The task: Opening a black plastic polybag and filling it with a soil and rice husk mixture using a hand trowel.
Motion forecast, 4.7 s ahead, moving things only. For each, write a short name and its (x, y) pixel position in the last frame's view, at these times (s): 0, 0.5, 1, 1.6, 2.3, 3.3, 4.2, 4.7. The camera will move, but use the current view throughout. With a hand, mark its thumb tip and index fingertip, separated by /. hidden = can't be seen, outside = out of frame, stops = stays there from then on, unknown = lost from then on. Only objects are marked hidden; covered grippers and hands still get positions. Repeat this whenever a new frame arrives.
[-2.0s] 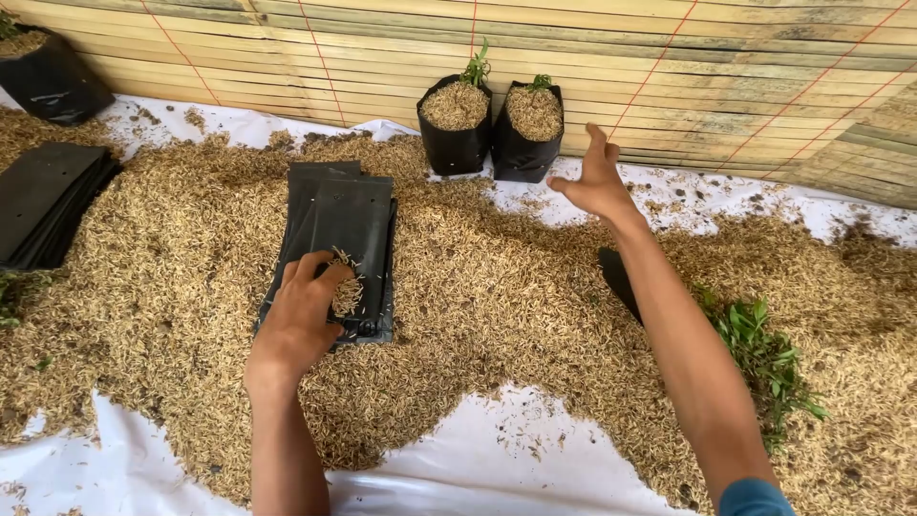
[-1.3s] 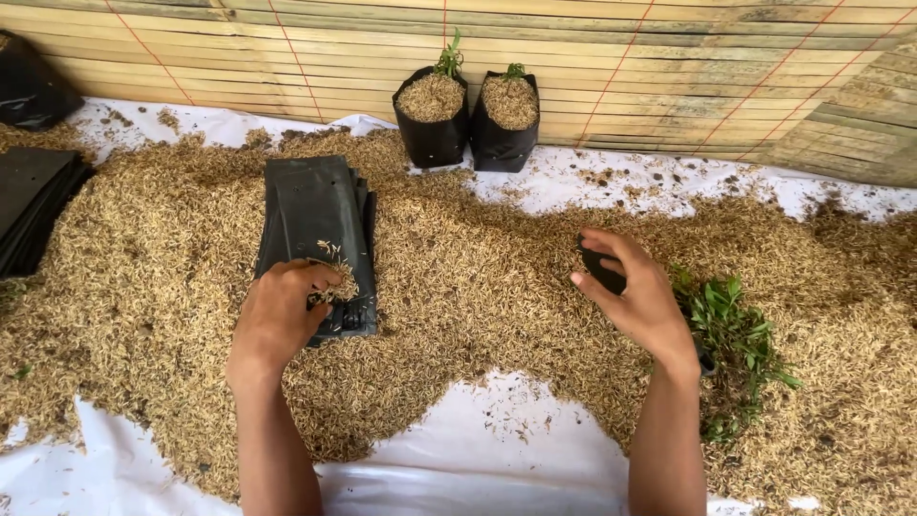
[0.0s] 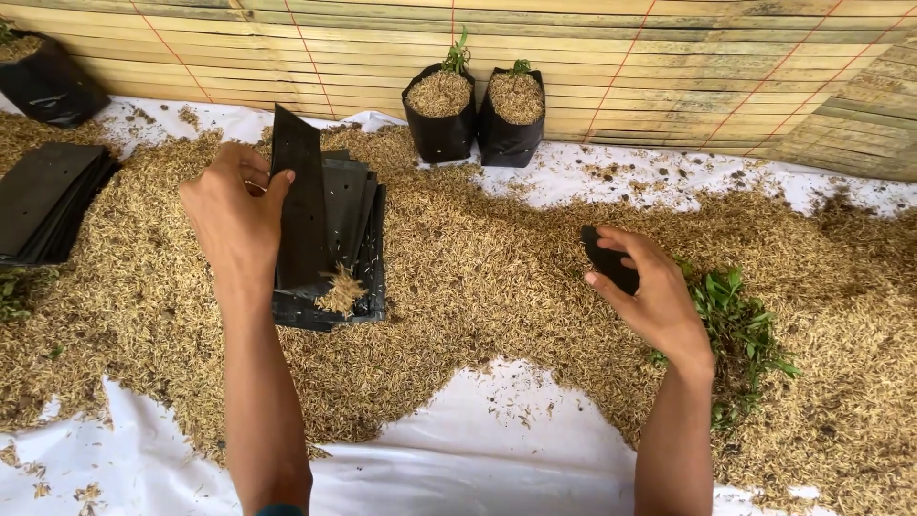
black plastic polybag: (301, 201) (405, 224) (504, 270) (547, 276) (530, 328) (527, 388) (539, 391) (529, 340)
left hand: (284, 177)/(265, 169) (374, 191)/(365, 185) (479, 232)/(480, 240) (486, 250)/(485, 274) (507, 303)/(511, 283) (508, 343)/(507, 323) (502, 355)/(521, 306) (468, 320)/(484, 293)
right hand: (591, 278)/(600, 231) (577, 288)/(580, 229) (547, 306)/(556, 233) (624, 278)/(618, 231) (570, 337)/(576, 258) (561, 362)/(547, 313) (555, 342)/(531, 324) (591, 345)/(568, 308)

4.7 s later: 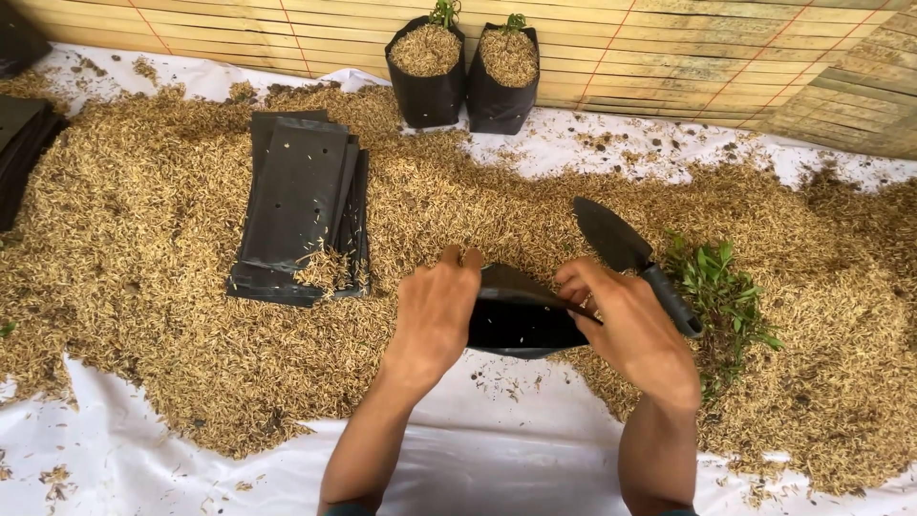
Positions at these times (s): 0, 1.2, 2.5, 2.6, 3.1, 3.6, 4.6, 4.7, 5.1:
black plastic polybag: (519, 312) (501, 334) (502, 318) (504, 322) (509, 316) (517, 316) (524, 332) (521, 331) (514, 316)
black hand trowel: (635, 258) (635, 258) (688, 224) (696, 209) (657, 218) (615, 226) (593, 280) (587, 279) (675, 190)
left hand: (455, 293)/(471, 264) (432, 308)/(464, 272) (460, 285)/(476, 274) (464, 287)/(477, 268) (466, 289)/(475, 266) (470, 286)/(486, 275) (485, 294)/(498, 267) (482, 293)/(497, 266) (476, 293)/(486, 269)
right hand: (581, 316)/(559, 279) (564, 321)/(547, 295) (727, 248)/(724, 225) (737, 225)/(733, 205) (682, 218)/(673, 214) (631, 231)/(629, 219) (608, 272)/(622, 258) (613, 267)/(631, 236) (706, 185)/(710, 182)

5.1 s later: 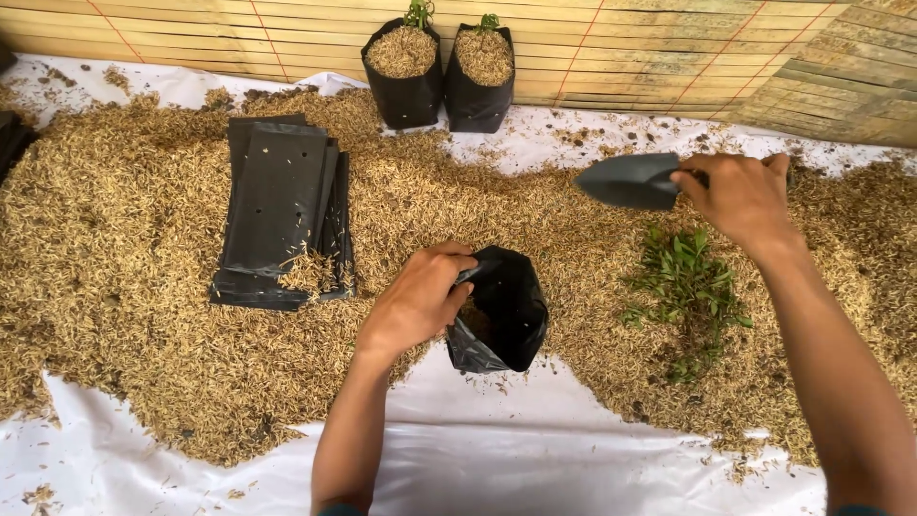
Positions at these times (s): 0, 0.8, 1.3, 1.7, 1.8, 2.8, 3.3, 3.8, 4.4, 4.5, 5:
black plastic polybag: (497, 310) (498, 312) (505, 314) (504, 313) (504, 320) (495, 308) (525, 376) (520, 345) (519, 363) (519, 365) (500, 351)
black hand trowel: (648, 181) (608, 199) (625, 194) (597, 232) (573, 255) (514, 345) (582, 343) (592, 339) (604, 371) (605, 373) (731, 286)
left hand: (458, 289)/(468, 264) (465, 288)/(475, 272) (468, 301)/(485, 270) (470, 293)/(479, 257) (471, 292)/(479, 256) (454, 296)/(480, 274) (478, 331)/(496, 291) (500, 349)/(496, 346) (504, 320)/(520, 321) (506, 326)/(521, 324) (478, 306)/(502, 291)
right hand: (677, 176)/(681, 172) (619, 199)/(620, 194) (641, 190)/(643, 188) (624, 224)/(615, 222) (597, 250)/(599, 240) (523, 338)/(512, 297) (559, 366)/(556, 354) (575, 348)/(570, 338) (590, 366)/(570, 361) (592, 367)/(570, 362) (701, 307)/(683, 277)

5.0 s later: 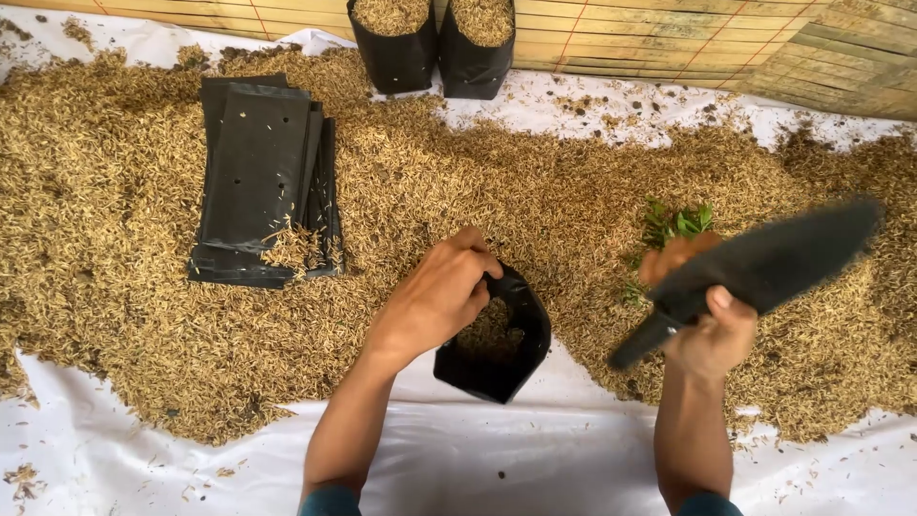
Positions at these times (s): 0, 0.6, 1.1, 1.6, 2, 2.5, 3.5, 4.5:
black plastic polybag: (494, 337) (508, 349) (506, 347) (495, 340) (511, 343) (518, 343) (503, 322) (515, 341)
black hand trowel: (745, 275) (630, 359) (567, 347) (531, 344) (548, 343) (549, 338) (545, 340) (557, 335)
left hand: (471, 289)/(497, 273) (470, 316)/(480, 303) (470, 319)/(484, 298) (453, 306)/(474, 298) (443, 304)/(468, 316) (468, 318)/(489, 302) (449, 313)/(470, 310) (464, 311)/(476, 313)
right hand: (714, 298)/(694, 264) (593, 361)/(573, 339) (544, 342)/(540, 336) (521, 340)/(517, 326) (532, 345)/(532, 337) (533, 337)/(532, 334) (532, 340)/(519, 333) (547, 336)/(542, 329)

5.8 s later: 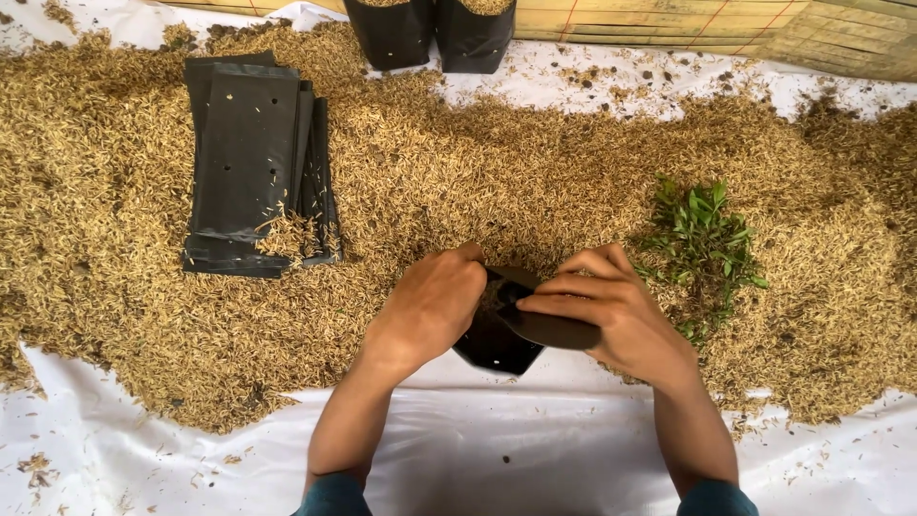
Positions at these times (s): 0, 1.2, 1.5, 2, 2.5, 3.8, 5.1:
black plastic polybag: (499, 324) (512, 321) (450, 307) (422, 286) (436, 306) (434, 305) (431, 297)
black hand trowel: (547, 325) (606, 183) (548, 278) (499, 311) (534, 268) (563, 262) (535, 383)
left hand: (459, 286)/(471, 290) (491, 330)/(503, 331) (410, 312)/(413, 307) (378, 306)/(376, 298) (392, 320)/(391, 309) (396, 315)/(396, 308) (393, 304)/(394, 300)
right hand: (543, 326)/(523, 308) (614, 236)/(660, 170) (598, 315)/(587, 286) (538, 327)/(529, 304) (570, 297)/(558, 272) (600, 289)/(586, 262) (583, 395)/(563, 379)

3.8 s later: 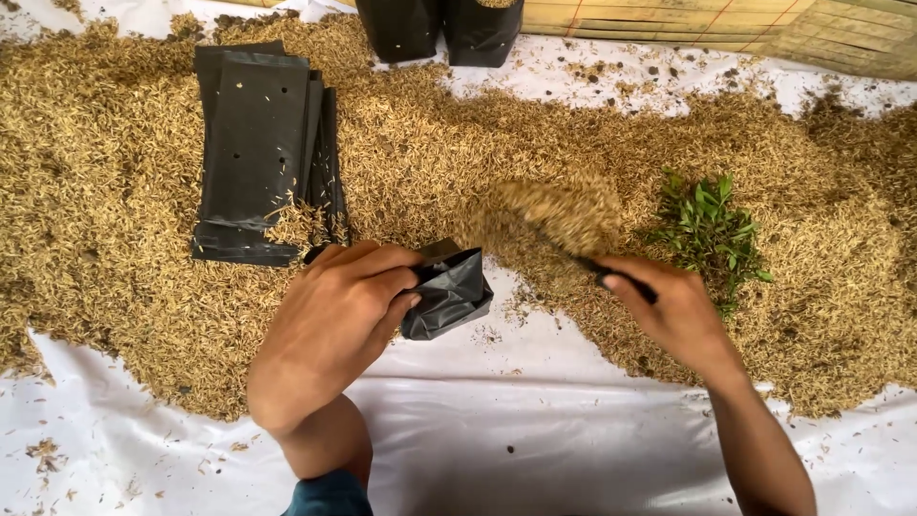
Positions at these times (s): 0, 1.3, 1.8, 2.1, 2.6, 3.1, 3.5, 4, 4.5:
black plastic polybag: (446, 292) (442, 284) (444, 286) (455, 288) (469, 301) (475, 279) (487, 279) (485, 280) (502, 293)
black hand trowel: (570, 255) (539, 375) (530, 309) (524, 290) (581, 283) (616, 262) (537, 266) (657, 157) (599, 177)
left hand: (408, 301)/(408, 295) (405, 291)/(406, 287) (409, 297)/(412, 288) (418, 291)/(419, 292) (463, 277)/(467, 273) (428, 242)/(456, 227) (454, 235)/(468, 229) (439, 243)/(449, 206) (439, 276)/(466, 247)
right hand: (607, 282)/(594, 254) (587, 387)/(567, 372) (565, 327)/(555, 307) (554, 304)/(554, 282) (624, 294)/(616, 271) (669, 278)/(664, 248) (616, 272)/(578, 247) (628, 244)/(636, 186) (562, 264)/(580, 222)

